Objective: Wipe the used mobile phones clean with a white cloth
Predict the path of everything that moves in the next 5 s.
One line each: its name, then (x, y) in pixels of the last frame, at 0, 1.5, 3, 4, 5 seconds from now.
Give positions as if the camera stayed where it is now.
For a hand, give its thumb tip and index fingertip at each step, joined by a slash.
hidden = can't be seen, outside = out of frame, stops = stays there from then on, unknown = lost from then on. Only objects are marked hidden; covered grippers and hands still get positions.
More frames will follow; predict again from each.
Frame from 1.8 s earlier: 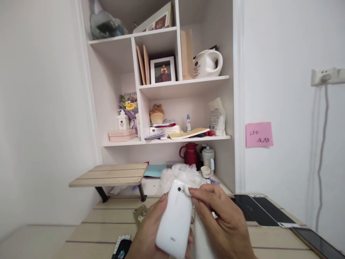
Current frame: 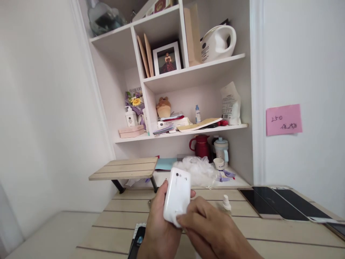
white smartphone: (177, 196) (171, 193) (193, 217) (193, 220) (180, 206)
white cloth: (196, 254) (180, 208) (213, 242) (213, 252) (176, 233)
left hand: (170, 182)/(187, 185) (161, 184)/(178, 178) (189, 189)/(200, 190) (181, 184)/(202, 189) (177, 183)/(188, 197)
right hand: (195, 221)/(181, 221) (192, 212)/(181, 209) (206, 197)/(197, 194) (200, 203)/(191, 205) (190, 233)/(180, 241)

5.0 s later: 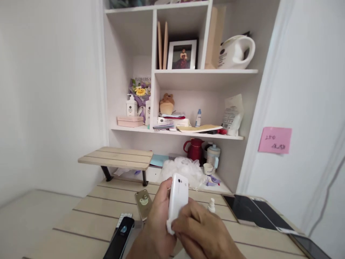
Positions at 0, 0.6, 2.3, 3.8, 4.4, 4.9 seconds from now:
white smartphone: (178, 201) (186, 219) (185, 215) (178, 204) (174, 194) (169, 187)
white cloth: (171, 227) (199, 233) (218, 243) (200, 258) (200, 246) (189, 240)
left hand: (177, 179)/(187, 195) (188, 186)/(195, 186) (181, 184)/(191, 197) (181, 184)/(191, 192) (166, 179)/(182, 179) (156, 176)/(171, 170)
right hand: (185, 229)/(175, 235) (198, 202)/(192, 196) (213, 196)/(205, 192) (195, 230)/(186, 231) (196, 221)/(187, 219) (191, 216)/(185, 208)

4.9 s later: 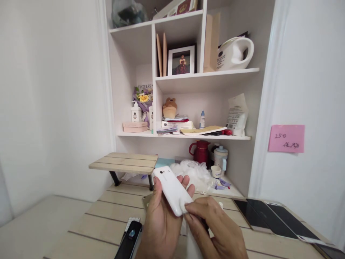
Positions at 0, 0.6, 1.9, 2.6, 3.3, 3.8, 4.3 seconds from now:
white smartphone: (172, 190) (174, 187) (177, 187) (183, 189) (181, 189) (185, 194) (194, 210)
white cloth: (192, 241) (203, 231) (204, 235) (204, 239) (183, 213) (205, 241) (208, 240)
left hand: (160, 179)/(174, 173) (161, 181)/(168, 167) (169, 183)/(169, 170) (177, 192)/(177, 174) (168, 181)/(192, 181) (173, 184)/(195, 183) (185, 199)/(186, 193)
right hand: (194, 217)/(188, 210) (204, 204)/(199, 200) (207, 209)/(200, 205) (204, 211)/(197, 210) (196, 215)/(188, 214) (202, 207)/(193, 203) (208, 202)/(201, 196)

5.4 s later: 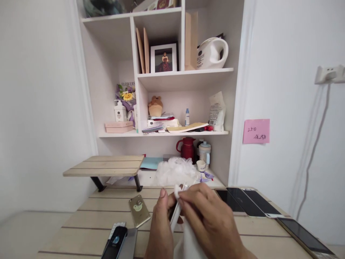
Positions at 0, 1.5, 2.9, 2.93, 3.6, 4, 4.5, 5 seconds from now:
white smartphone: (176, 211) (186, 210) (168, 203) (168, 203) (169, 248) (173, 257) outside outside
white cloth: (188, 241) (203, 229) (177, 251) (175, 253) outside outside outside outside
left hand: (166, 190)/(181, 190) (183, 195)/(192, 220) (161, 186)/(168, 185) (161, 186)/(169, 186) (165, 227)/(177, 235) (170, 230)/(181, 241) (169, 227)/(185, 254) (168, 227)/(186, 249)
right hand: (188, 201)/(179, 199) (198, 188)/(196, 192) (176, 211)/(170, 210) (174, 211)/(168, 211) outside outside/(173, 254) (189, 256)/(179, 246) outside/(175, 253)

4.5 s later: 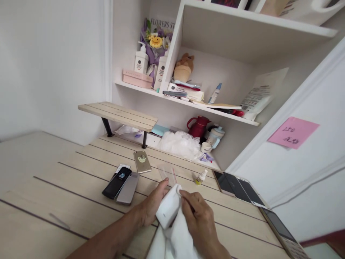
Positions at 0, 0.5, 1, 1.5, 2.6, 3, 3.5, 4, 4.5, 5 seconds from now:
white smartphone: (169, 206) (169, 206) (171, 201) (170, 198) (173, 208) (171, 213) (174, 209) (172, 199) (173, 198) (172, 196)
white cloth: (177, 237) (172, 242) (168, 240) (165, 236) (175, 239) (180, 239) (183, 240) (177, 239) (175, 242) (174, 245)
left hand: (171, 180)/(181, 201) (170, 180)/(182, 199) (172, 182)/(175, 196) (172, 180)/(174, 192) (177, 188)/(183, 209) (180, 190)/(188, 207) (179, 187)/(188, 199) (174, 180)/(185, 191) (173, 180)/(183, 191) (173, 180)/(181, 190)
right hand: (185, 204)/(177, 195) (181, 208)/(173, 198) (177, 213)/(168, 206) (175, 221)/(165, 211) (182, 213)/(175, 200) (186, 206)/(180, 194) (191, 204)/(184, 191) (186, 208)/(178, 196) (182, 210)/(174, 201) (178, 214)/(169, 206)

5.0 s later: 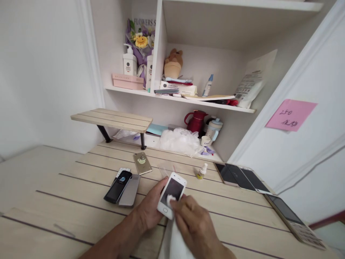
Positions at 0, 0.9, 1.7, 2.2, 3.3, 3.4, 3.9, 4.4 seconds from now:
white smartphone: (171, 194) (173, 194) (176, 205) (179, 207) (182, 201) (183, 201) (182, 198) (180, 195)
white cloth: (176, 242) (169, 246) (181, 234) (189, 228) (188, 225) (188, 225) (186, 223) (186, 220)
left hand: (172, 178)/(180, 187) (167, 181)/(177, 191) (176, 189)/(185, 188) (182, 193)/(187, 195) (184, 192)/(194, 201) (186, 194)/(195, 200) (184, 194)/(192, 189) (181, 193)/(190, 191)
right hand: (179, 211)/(169, 204) (171, 223)/(161, 212) (184, 208)/(174, 195) (194, 193)/(187, 185) (191, 190)/(187, 185) (192, 190)/(187, 185) (188, 191)/(184, 195) (186, 192)/(182, 196)

